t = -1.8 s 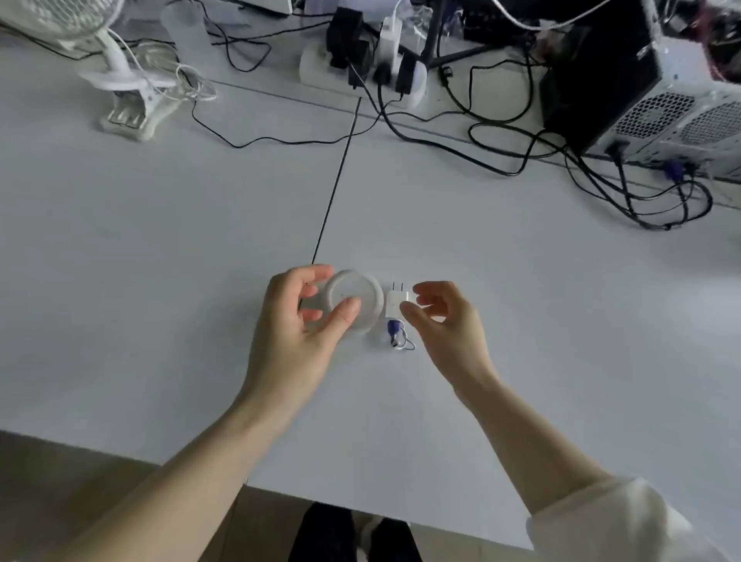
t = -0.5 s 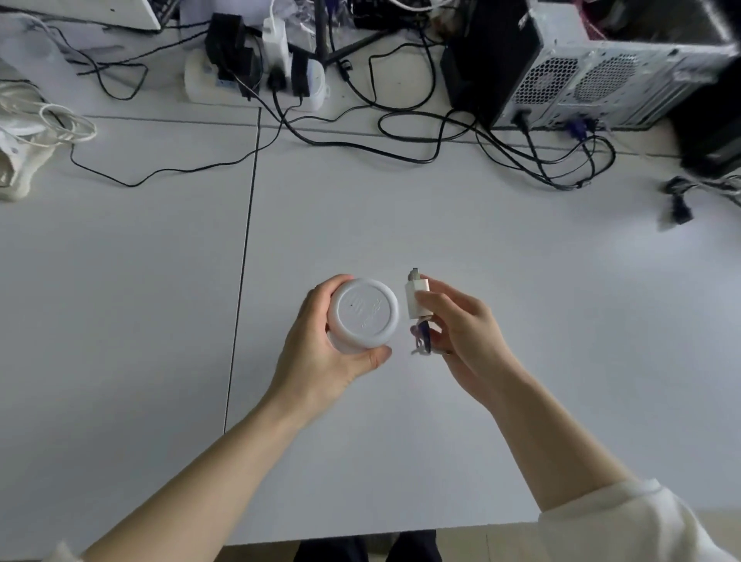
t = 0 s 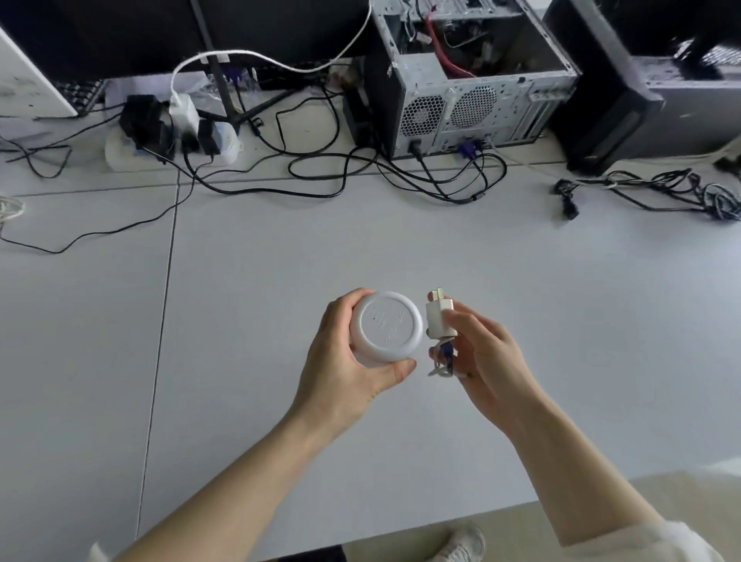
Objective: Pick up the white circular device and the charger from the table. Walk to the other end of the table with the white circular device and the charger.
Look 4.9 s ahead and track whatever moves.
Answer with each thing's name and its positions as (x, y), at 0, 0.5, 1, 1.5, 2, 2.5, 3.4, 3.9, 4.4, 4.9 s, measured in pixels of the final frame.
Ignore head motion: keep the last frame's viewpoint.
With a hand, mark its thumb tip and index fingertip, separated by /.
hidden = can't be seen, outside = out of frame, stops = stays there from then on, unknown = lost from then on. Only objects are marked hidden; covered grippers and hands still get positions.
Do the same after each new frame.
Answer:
white can-shaped device: (386, 327) (595, 352) outside outside outside outside outside outside outside outside
white charger with cable: (440, 324) (639, 350) outside outside outside outside outside outside outside outside
left hand: (411, 364)/(377, 297) (631, 393)/(581, 318) outside/(738, 326) outside outside outside outside outside outside outside
right hand: (441, 316)/(420, 306) (640, 340)/(614, 325) outside outside outside outside outside outside outside outside

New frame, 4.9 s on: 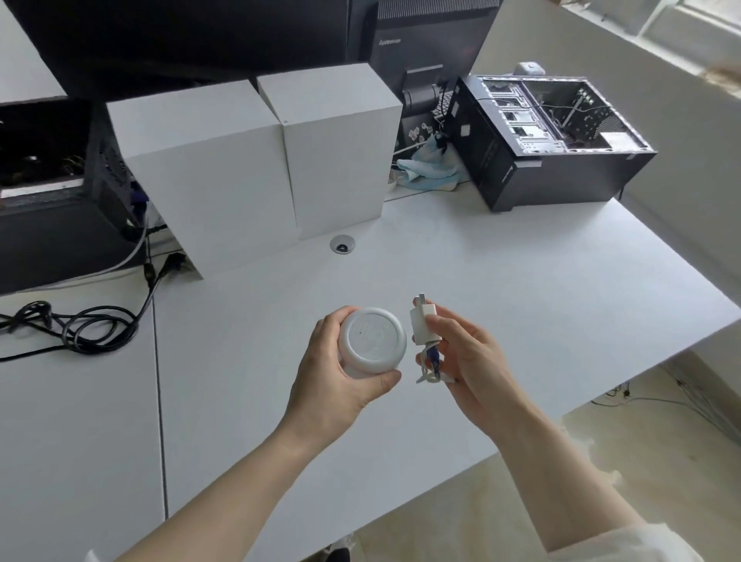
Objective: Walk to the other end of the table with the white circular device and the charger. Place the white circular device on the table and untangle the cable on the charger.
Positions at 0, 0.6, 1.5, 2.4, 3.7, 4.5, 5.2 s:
white can-shaped device: (372, 341) (455, 268) (649, 250) (671, 190) (640, 236) (630, 244) (632, 243)
white charger with cable: (425, 330) (492, 277) (656, 257) (678, 203) (635, 242) (615, 257) (623, 253)
left hand: (399, 374)/(364, 313) (467, 305)/(441, 256) (640, 284)/(601, 241) (667, 226)/(635, 189) (641, 257)/(601, 238) (637, 265)/(593, 247) (613, 251)/(588, 250)
right hand: (423, 320)/(408, 308) (492, 268)/(475, 261) (654, 248)/(638, 242) (679, 194)/(661, 190) (631, 235)/(618, 234) (611, 256)/(604, 248) (623, 255)/(627, 257)

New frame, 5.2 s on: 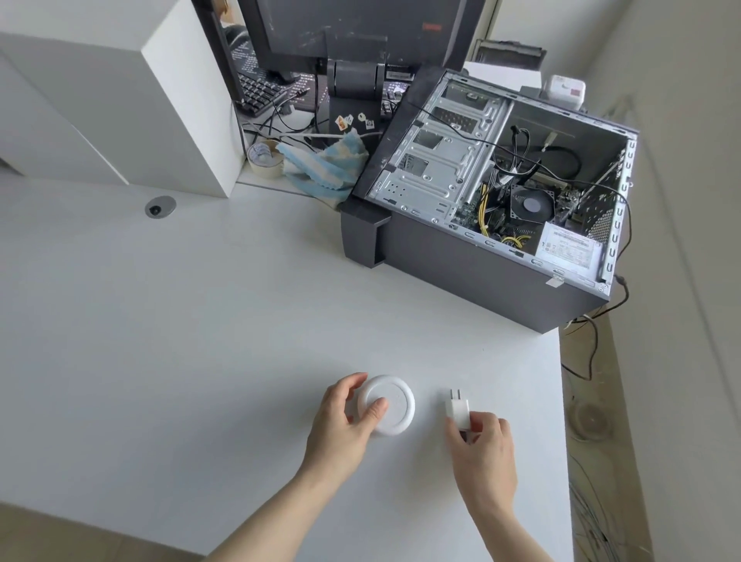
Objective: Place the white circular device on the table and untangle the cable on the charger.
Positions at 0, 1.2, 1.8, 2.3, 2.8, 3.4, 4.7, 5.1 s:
white charger with cable: (459, 414) (377, 377) (365, 371) (381, 378) (379, 379) (376, 374) (377, 370) (377, 366)
left hand: (383, 398)/(367, 374) (361, 358)/(392, 365) (343, 353)/(377, 358) (363, 360)/(397, 362) (361, 362)/(391, 360) (357, 358)/(387, 360) (356, 353)/(385, 353) (358, 351)/(386, 350)
right hand: (451, 416)/(463, 423) (389, 405)/(395, 375) (425, 385)/(399, 383) (416, 400)/(397, 394) (426, 398)/(400, 401) (443, 395)/(426, 396) (426, 390)/(432, 392) (431, 387)/(432, 394)

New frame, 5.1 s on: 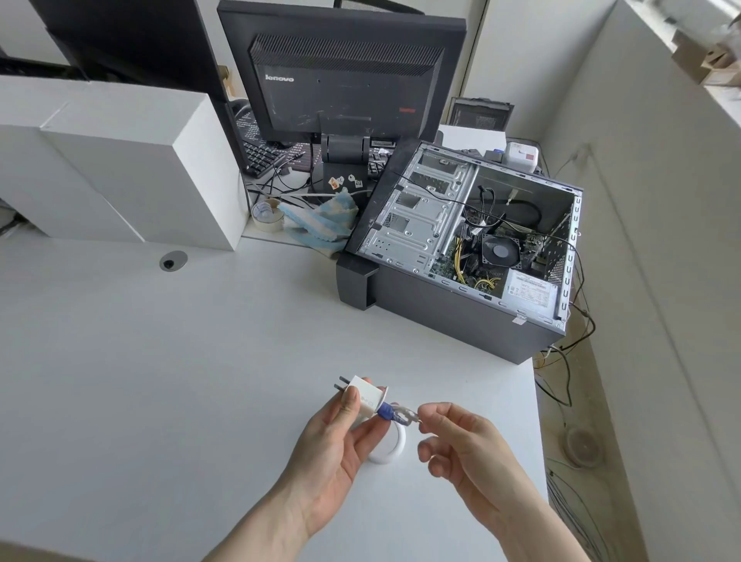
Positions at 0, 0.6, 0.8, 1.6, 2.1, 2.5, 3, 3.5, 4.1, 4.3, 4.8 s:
white charger with cable: (370, 400) (381, 405) (382, 407) (371, 404) (348, 372) (349, 359) (376, 359) (423, 367) (455, 382) stops
left hand: (354, 387)/(378, 385) (365, 391)/(388, 387) (366, 394)/(389, 389) (355, 394)/(378, 388) (330, 362)/(351, 358) (333, 348)/(354, 345) (363, 344)/(387, 359) (414, 356)/(423, 366) (440, 370)/(446, 377) (442, 368)/(452, 380) (448, 367)/(446, 372)
right hand: (415, 415)/(416, 422) (407, 423)/(408, 429) (406, 428)/(400, 434) (418, 400)/(413, 395) (413, 418)/(399, 417) (391, 441)/(384, 450) (432, 433)/(426, 442) (487, 457)/(496, 460) (453, 542)/(458, 540) (456, 536)/(455, 533) (455, 527)/(464, 536)

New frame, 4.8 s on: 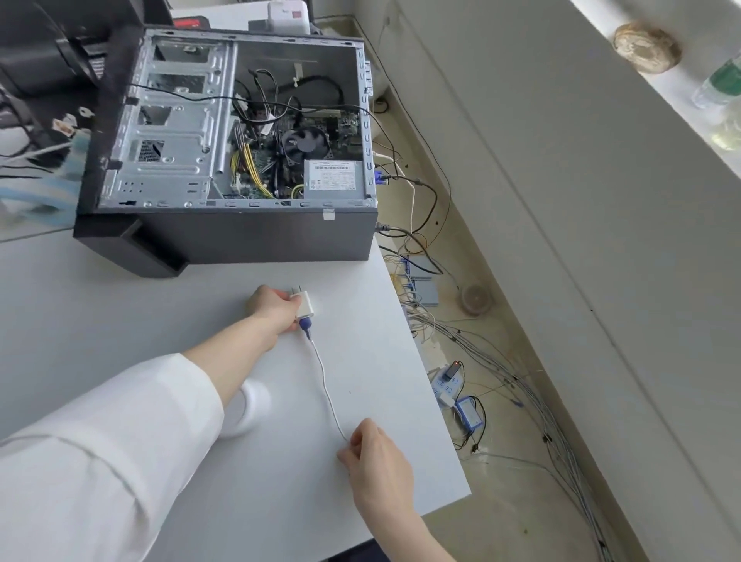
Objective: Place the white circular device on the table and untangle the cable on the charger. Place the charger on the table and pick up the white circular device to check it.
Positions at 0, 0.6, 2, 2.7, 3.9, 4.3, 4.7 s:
white can-shaped device: (242, 409) (242, 409) (232, 406) (236, 402) (221, 391) stops
left hand: (296, 296)/(295, 303) (293, 293)/(282, 301) (198, 398)/(216, 401) (209, 403)/(216, 396) (199, 369)/(208, 385) (206, 379)/(205, 380) (204, 392)/(209, 376)
right hand: (347, 443)/(357, 446) (344, 441)/(362, 448) (228, 384)/(245, 386) (227, 383)/(235, 387) (208, 392)/(220, 351) (224, 356)/(240, 346) (226, 357)/(220, 372)

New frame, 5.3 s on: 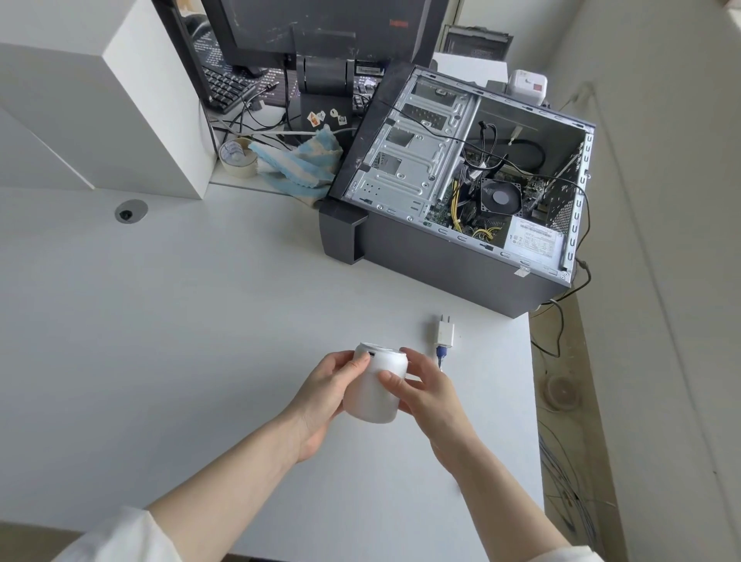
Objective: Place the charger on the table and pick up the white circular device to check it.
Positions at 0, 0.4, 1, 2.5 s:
white can-shaped device: (375, 382) (378, 378) (383, 365) (375, 372)
left hand: (368, 352)/(369, 354) (370, 350)/(371, 350) (381, 356)/(368, 340) (359, 379)/(354, 351)

